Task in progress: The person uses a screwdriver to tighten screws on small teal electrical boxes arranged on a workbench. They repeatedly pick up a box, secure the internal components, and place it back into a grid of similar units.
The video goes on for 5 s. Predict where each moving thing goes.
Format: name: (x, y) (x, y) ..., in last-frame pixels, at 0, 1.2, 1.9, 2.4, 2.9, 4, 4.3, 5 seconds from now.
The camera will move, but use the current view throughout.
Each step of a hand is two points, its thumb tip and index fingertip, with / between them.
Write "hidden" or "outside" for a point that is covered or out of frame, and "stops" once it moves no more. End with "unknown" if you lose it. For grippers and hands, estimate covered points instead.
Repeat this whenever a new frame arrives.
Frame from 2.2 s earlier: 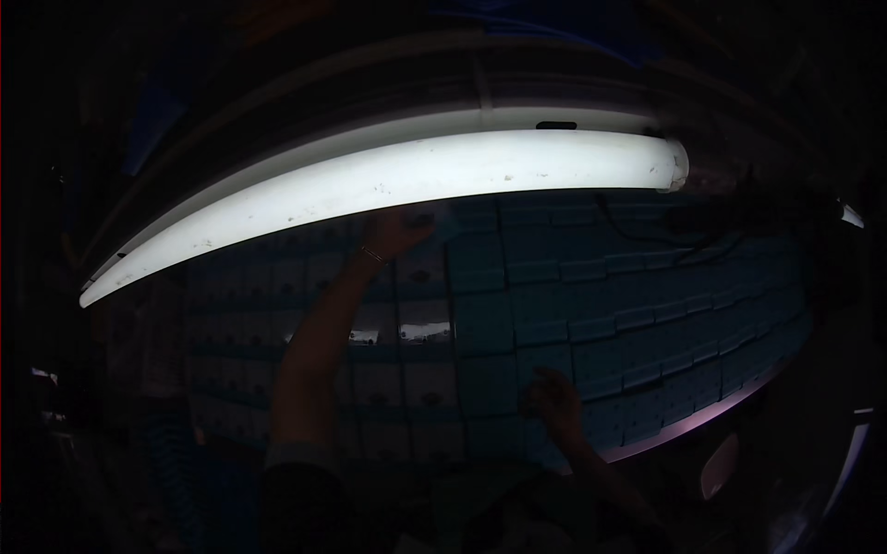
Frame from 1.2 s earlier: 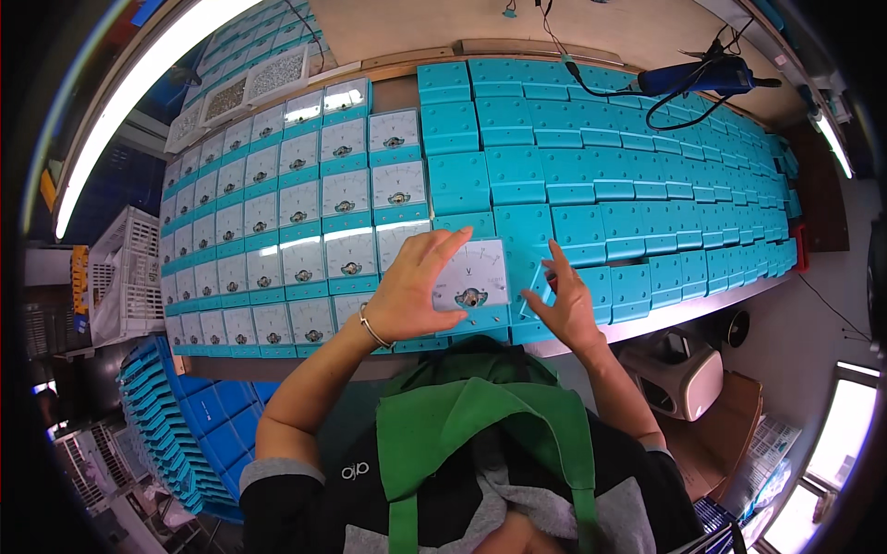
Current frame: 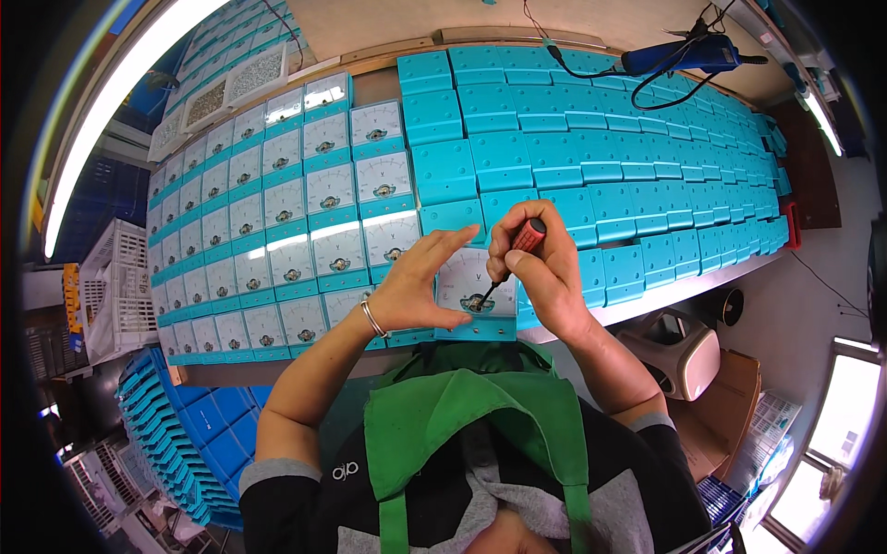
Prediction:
red-handled screwdriver: (516, 252) (513, 244) (527, 260) (523, 272) (575, 261) hidden hidden (516, 294)
left hand: (465, 320)/(475, 231) (469, 313)/(469, 218) (465, 308)/(454, 214) (464, 311)/(456, 219) (461, 313)/(441, 207) (466, 320)/(460, 225) (467, 319)/(460, 226) (450, 307)/(426, 226)
right hand: (512, 258)/(507, 229) (491, 255)/(505, 221) (512, 274)/(518, 233) (506, 284)/(513, 248) (561, 247)/(554, 239) (491, 326)/(485, 310) (492, 326)/(483, 311) (502, 296)/(500, 283)

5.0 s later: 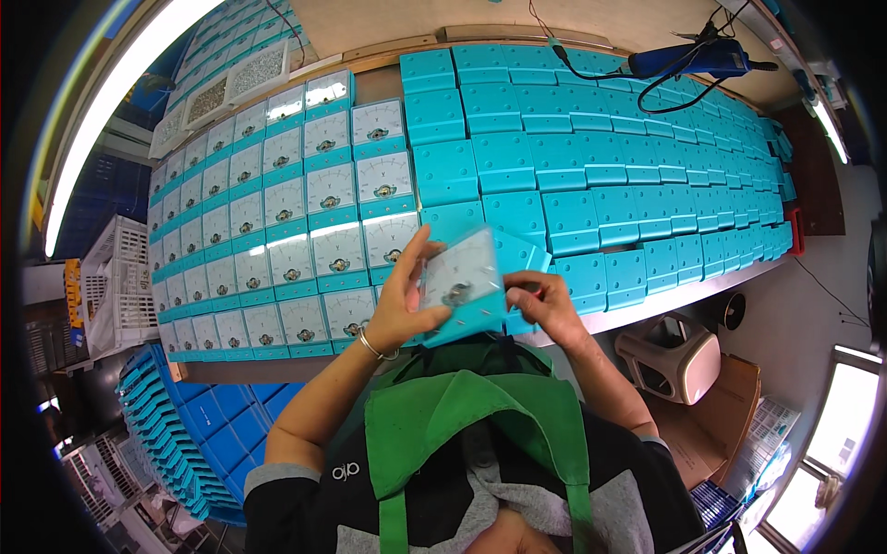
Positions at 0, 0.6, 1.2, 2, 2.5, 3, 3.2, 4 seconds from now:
red-handled screwdriver: (516, 298) (532, 316) (509, 304) (491, 203) (522, 244) (505, 271) (499, 281) (468, 330)
teal voltmeter housing: (523, 260) (500, 274) (479, 280) (428, 172) (399, 118) (378, 81) stops
white-dial voltmeter panel: (377, 126) (377, 126) (377, 126) (377, 126) (377, 126) (382, 121) (383, 134) (382, 337)
teal voltmeter housing: hidden hidden hidden hidden hidden hidden (391, 168) (463, 267)
left hand: (448, 312)/(426, 229) (438, 287)/(440, 237) (450, 292)/(441, 228) (398, 184)/(378, 153) (355, 97)/(341, 91) (372, 150)/(381, 104) (378, 173)/(381, 112) (387, 370)/(374, 282)
right hand: (501, 300)/(500, 286) (510, 303)/(504, 257) (486, 330)/(480, 259) (461, 203)/(478, 164) (503, 241)/(501, 217) (466, 249)/(473, 225) (465, 222)/(460, 213) (439, 337)/(441, 305)

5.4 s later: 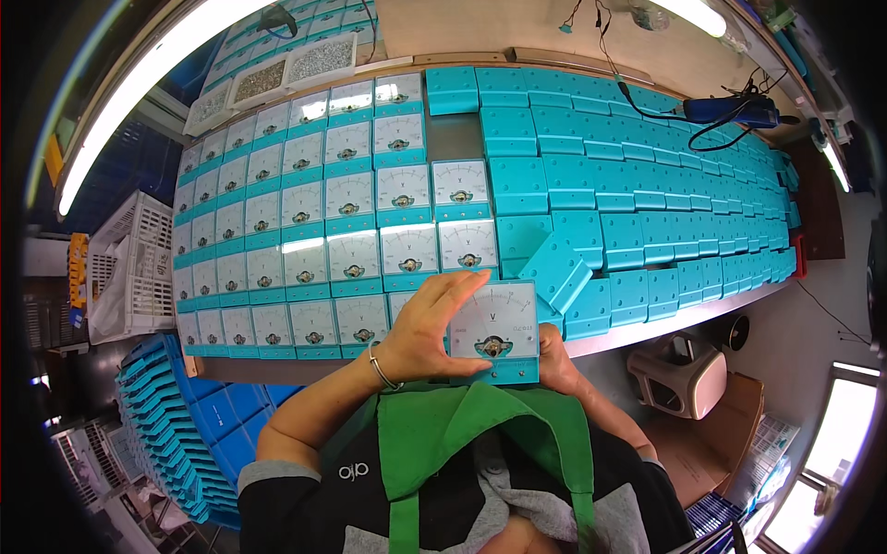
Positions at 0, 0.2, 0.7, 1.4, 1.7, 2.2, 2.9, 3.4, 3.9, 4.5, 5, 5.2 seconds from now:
red-handled screwdriver: hidden hidden (568, 323) (561, 313) (556, 307) (549, 299) (542, 300) (524, 273) (502, 254) (492, 270) (491, 257) (495, 257)
white-dial voltmeter panel: (493, 330) (492, 329) (444, 340) (466, 287) (461, 256) hidden hidden hidden hidden hidden hidden hidden
teal voltmeter housing: (556, 271) (556, 271) (554, 264) (504, 283) (485, 262) (447, 133) (455, 131) stops
left hand: (482, 364)/(487, 276) (479, 361)/(482, 275) (423, 338)/(455, 278) (470, 276)/(467, 233) (476, 289)/(453, 228) (429, 125)/(418, 103) (473, 201)/(489, 159) (449, 273)/(456, 225) (445, 276)/(453, 228) stops
right hand: (499, 364)/(496, 352) (501, 359)/(496, 347) (546, 306)/(555, 255) (515, 316)/(503, 267) (477, 320)/(507, 250) (525, 299)/(539, 257) (520, 301)/(523, 268) (515, 271)/(517, 260) (492, 260)/(499, 248) (475, 275)/(490, 264) (481, 268)/(481, 255) (482, 262)/(488, 251)

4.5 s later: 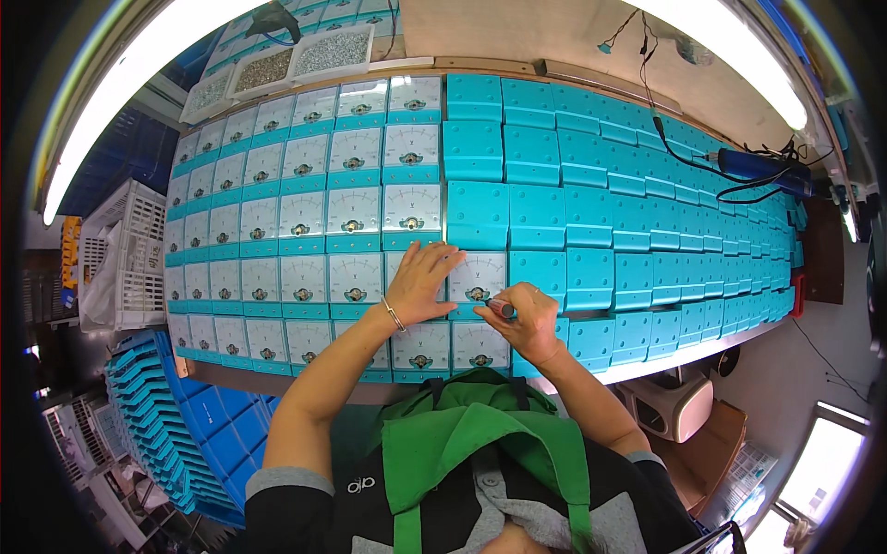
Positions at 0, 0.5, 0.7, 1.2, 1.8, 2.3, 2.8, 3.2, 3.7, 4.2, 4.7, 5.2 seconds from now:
red-handled screwdriver: (500, 307) (501, 295) (505, 294) (511, 294) (520, 374) (501, 373) (493, 383) (509, 362) (505, 360) (585, 365) (458, 375) (440, 385)
teal voltmeter box: (480, 348) (480, 348) (480, 348) (480, 348) (480, 348) (480, 347) (481, 351) (481, 355) (481, 358) (475, 359) (454, 368) (454, 368)
left hand: (451, 307)/(463, 254) (450, 307)/(462, 253) (450, 306)/(461, 253) (455, 304)/(469, 254) (484, 330)/(498, 292) (452, 365)/(472, 320) unknown
right hand: (482, 310)/(500, 302) (489, 305)/(491, 292) (491, 298)/(499, 288) (500, 299)/(509, 287) (508, 376)/(515, 362) (489, 378)/(500, 368) (481, 386)/(484, 378) (494, 368)/(500, 361) (491, 364)/(501, 357) (572, 367)/(591, 352) (448, 376)/(454, 363) (424, 382)/(438, 378)

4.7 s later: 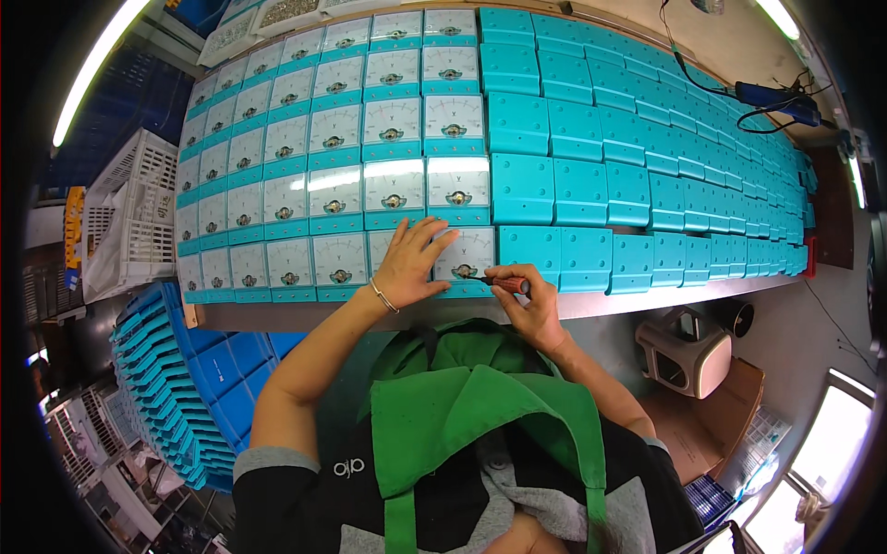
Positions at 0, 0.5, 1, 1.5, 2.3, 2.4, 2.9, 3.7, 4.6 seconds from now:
red-handled screwdriver: (506, 284) (488, 295) (476, 280) (480, 289) (490, 276) (530, 253) (509, 201) (492, 194) (493, 179)
left hand: (442, 287)/(455, 233) (444, 288)/(455, 230) (447, 288)/(453, 227) (445, 287)/(452, 226) (451, 289)/(457, 232) (461, 296)/(473, 241) (510, 278)/(518, 246) (438, 219)/(441, 162) (438, 217)/(440, 160)
right hand: (494, 287)/(501, 270) (468, 293)/(486, 285) (468, 288)/(467, 276) (460, 293)/(473, 277) (484, 281)/(484, 266) (519, 257)/(528, 241) (501, 206)/(509, 186) (480, 203)/(489, 190) (483, 196)/(476, 182)

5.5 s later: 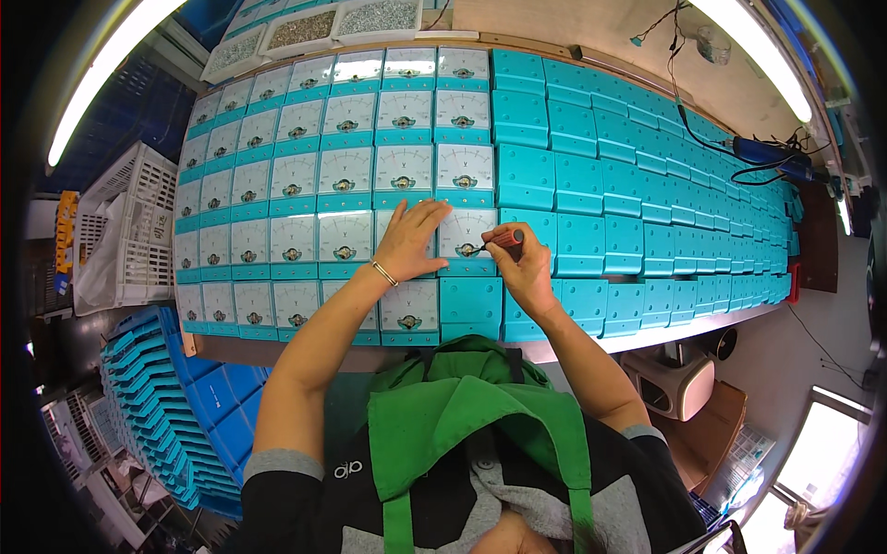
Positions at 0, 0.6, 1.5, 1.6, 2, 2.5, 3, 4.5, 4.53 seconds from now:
red-handled screwdriver: (503, 238) (563, 202) (484, 171) (487, 176) (471, 182) (485, 178) (483, 173) (493, 180) (492, 178)
left hand: (441, 262)/(448, 208) (506, 265)/(518, 229) (439, 199)/(445, 150) stops
right hand: (492, 245)/(497, 233) (553, 203)/(564, 188) (470, 176)/(492, 168) (468, 178)/(494, 175) (462, 193)/(466, 180) (462, 181)/(491, 181) (471, 181)/(478, 171) (480, 186)/(490, 175) (480, 185)/(489, 174)

